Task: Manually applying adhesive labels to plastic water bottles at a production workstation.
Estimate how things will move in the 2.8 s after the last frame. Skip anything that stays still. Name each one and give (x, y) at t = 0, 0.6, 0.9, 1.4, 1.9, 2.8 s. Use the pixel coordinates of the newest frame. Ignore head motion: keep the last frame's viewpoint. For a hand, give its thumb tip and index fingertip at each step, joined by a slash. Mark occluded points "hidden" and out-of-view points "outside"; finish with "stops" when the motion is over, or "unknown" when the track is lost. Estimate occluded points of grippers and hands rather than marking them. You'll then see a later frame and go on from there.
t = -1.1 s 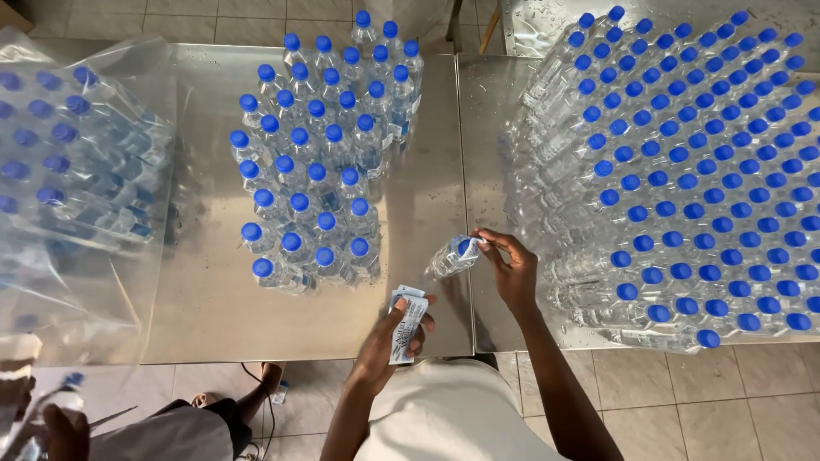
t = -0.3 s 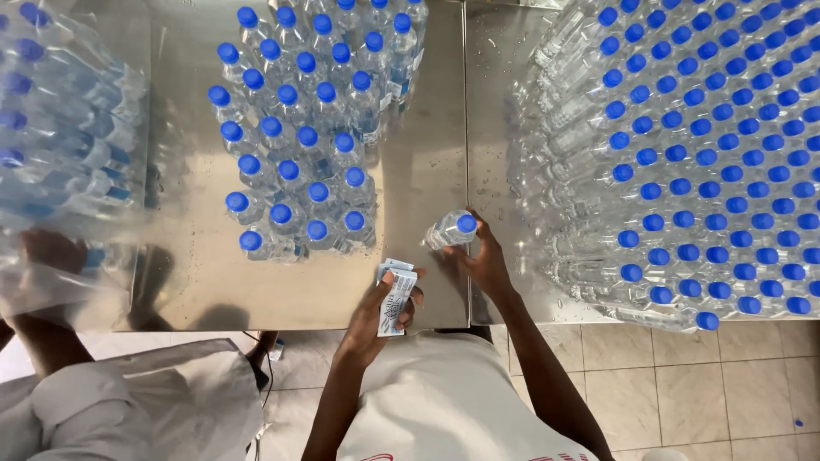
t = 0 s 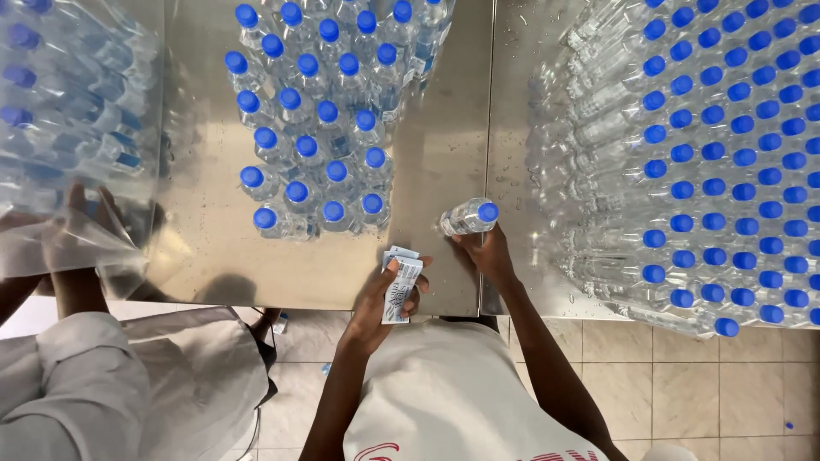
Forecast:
stack of printed labels: (400, 287) (379, 283) (368, 291) (378, 292) (418, 281) (434, 296)
clear water bottle with blue cap: (468, 218) (453, 192) (381, 118) stops
clear water bottle with blue cap: (615, 91) (615, 91) (615, 91) (623, 92) (499, 168) (454, 219)
single printed bottle label: (463, 219) (447, 195) hidden hidden hidden hidden
left hand: (392, 260)/(426, 259) (367, 256)/(403, 253) (357, 266)/(393, 258) (368, 266)/(401, 263) (413, 256)/(447, 258) (438, 279)/(460, 288)
right hand: (450, 236)/(473, 213) (438, 211)/(458, 188) (401, 162)/(417, 108) (606, 83)/(642, 58) (506, 175)/(510, 144) (451, 283)/(462, 264)

